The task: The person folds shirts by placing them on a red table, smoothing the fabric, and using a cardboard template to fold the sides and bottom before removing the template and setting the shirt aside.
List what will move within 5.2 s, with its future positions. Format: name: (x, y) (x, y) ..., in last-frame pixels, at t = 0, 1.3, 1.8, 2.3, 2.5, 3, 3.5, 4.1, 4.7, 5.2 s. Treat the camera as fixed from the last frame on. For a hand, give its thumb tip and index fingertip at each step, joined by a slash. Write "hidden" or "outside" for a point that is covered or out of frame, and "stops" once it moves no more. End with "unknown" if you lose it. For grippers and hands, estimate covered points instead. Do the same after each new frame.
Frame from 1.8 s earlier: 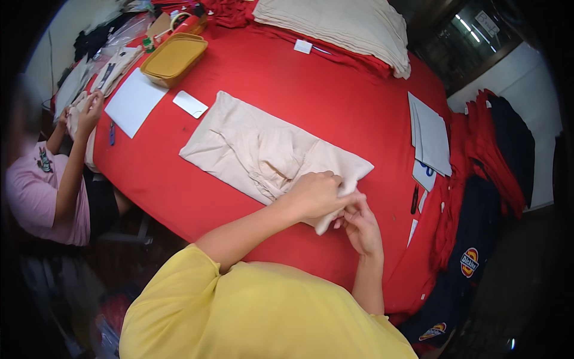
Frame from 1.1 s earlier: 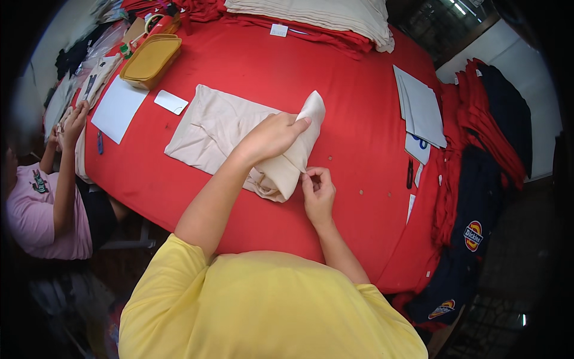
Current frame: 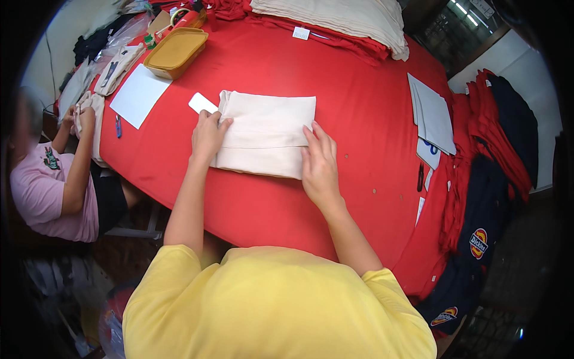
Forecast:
beige shirt with white hang tag: (265, 135) (271, 138) (274, 144) (291, 152) (291, 150) (300, 141) (300, 142) (299, 139) (298, 138) (295, 142)
left hand: (230, 119)/(220, 118) (234, 122)/(225, 129) (235, 132)/(225, 138) (244, 157)/(237, 157) (243, 136)/(237, 131) (257, 159)/(249, 154) (257, 164)/(258, 151) (256, 152)/(247, 154) (261, 159)/(246, 159) (253, 161)/(242, 155)
right hand: (306, 151)/(306, 131) (320, 155)/(323, 155) (310, 145)/(319, 125) (294, 132)/(310, 109) (257, 158)/(265, 131) (290, 108)/(303, 93) (325, 184)/(330, 177) (325, 172)/(322, 182) (315, 179)/(325, 186) (315, 182)/(333, 183)

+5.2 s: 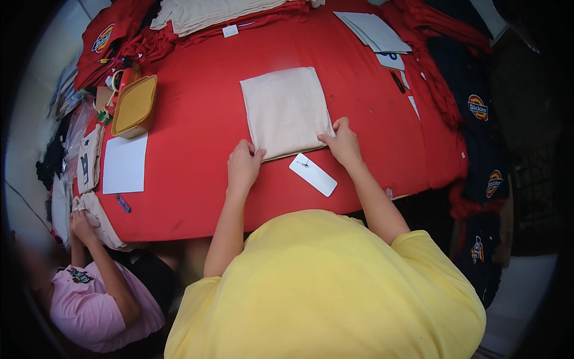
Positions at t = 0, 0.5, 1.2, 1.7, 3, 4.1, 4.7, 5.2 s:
beige shirt with white hang tag: (286, 113) (280, 128) (274, 158) (275, 157) (273, 161) (271, 159) (274, 158) (270, 158)
left hand: (262, 150)/(249, 152) (208, 94)/(213, 89) (227, 117)/(229, 115) (284, 110)/(276, 99) (277, 111)/(274, 108) (235, 152)/(230, 147) (237, 153)/(234, 145) (245, 152)/(244, 145)
right hand: (322, 135)/(336, 127) (337, 76)/(335, 75) (289, 106)/(288, 105) (290, 94)/(287, 98) (301, 103)/(305, 100) (271, 125)/(269, 118) (263, 141)/(259, 131) (393, 85)/(398, 81)

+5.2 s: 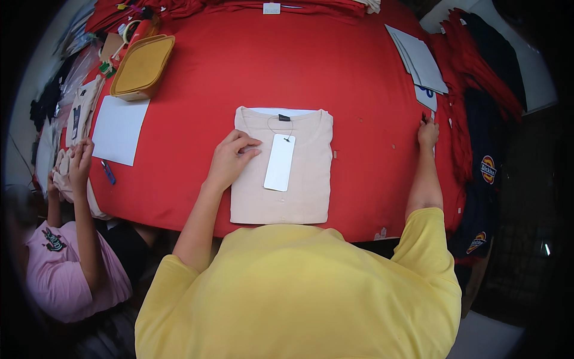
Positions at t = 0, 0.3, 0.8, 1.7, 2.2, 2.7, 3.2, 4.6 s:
black thread snips: (425, 120) (401, 99) (272, 149) (256, 145) (269, 134) (317, 140) (422, 133) (422, 133)
left hand: (256, 151)/(256, 143) (257, 147)/(255, 145) (252, 139)/(250, 139) (245, 134)/(244, 137) (245, 138)/(243, 135) (207, 179)/(203, 181) (212, 139)/(213, 133) (315, 119)/(310, 111)
right hand: (421, 120)/(428, 117) (405, 106)/(401, 100) (275, 152)/(276, 143) (261, 151)/(265, 146) (270, 138)/(272, 133) (318, 124)/(314, 119) (394, 113)/(398, 106) (324, 129)/(324, 119)

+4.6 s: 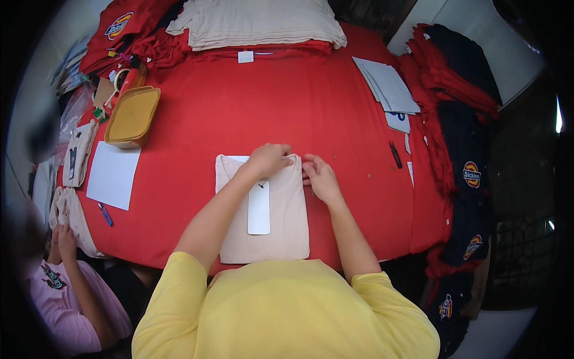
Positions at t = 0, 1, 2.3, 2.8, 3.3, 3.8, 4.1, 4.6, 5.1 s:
beige shirt with white hang tag: (262, 210) (260, 214) (210, 206) (209, 206) (211, 206) (210, 206) (211, 207) (186, 204) (153, 205)
left hand: (292, 161)/(286, 154) (238, 159)/(233, 155) (186, 158)/(186, 155) (186, 157)/(187, 156) (186, 158)/(187, 156) (186, 158)/(187, 156) (186, 158)/(187, 156) (165, 154)/(166, 152) (138, 156)/(138, 152)
right hand: (301, 170)/(300, 160) (299, 163)/(301, 160) (247, 154)/(239, 149) (252, 161)/(243, 155) (252, 162)/(245, 156) (253, 162)/(245, 157) (253, 162)/(245, 156) (227, 159)/(219, 154) (188, 164)/(182, 159)

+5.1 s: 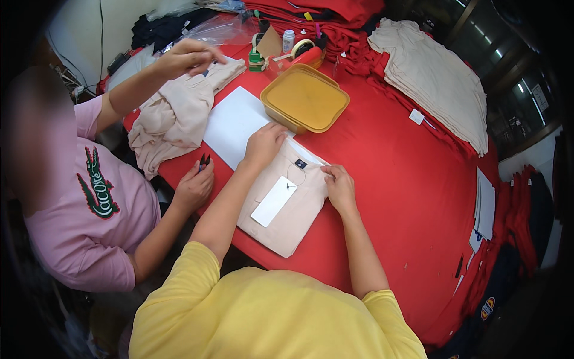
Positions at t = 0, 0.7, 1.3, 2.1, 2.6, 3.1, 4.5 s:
yellow tub lid with printed label: (306, 97) (306, 98) (324, 106) (368, 125) (366, 144) stops
left hand: (283, 136)/(284, 132) (278, 132)/(274, 130) (306, 107)/(305, 103) (277, 92)/(272, 87) (297, 99)/(291, 89) (284, 104)/(279, 95) (309, 125)/(302, 121)
right hand: (328, 178)/(324, 169) (329, 113)/(329, 114) (342, 124)/(342, 122) (384, 151)/(383, 148) (321, 115)/(322, 106) (323, 89)/(323, 88) (326, 111)/(324, 109)

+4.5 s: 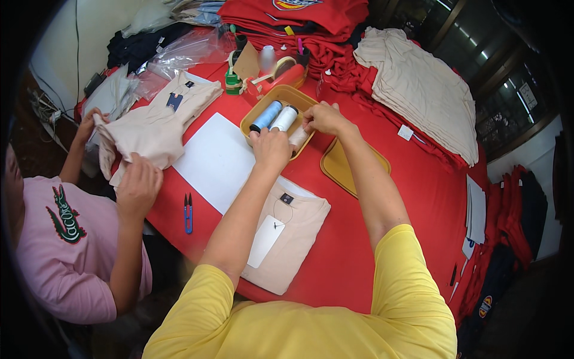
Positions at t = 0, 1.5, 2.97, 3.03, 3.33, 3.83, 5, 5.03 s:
yellow plastic tub: (282, 122) hidden (330, 143) (328, 142) (331, 144) (328, 145) (378, 212) (380, 219)
yellow tub lid with printed label: (355, 167) (355, 167) (362, 138) (351, 142) (333, 138) (328, 140) (379, 204) (382, 211)
right hand: (309, 131)/(308, 129) (306, 131)/(306, 131) (356, 159)/(362, 148) (333, 164)/(340, 150) (310, 166)/(312, 146) (324, 129)/(340, 112) (392, 240)/(400, 220) (396, 250)/(404, 231)

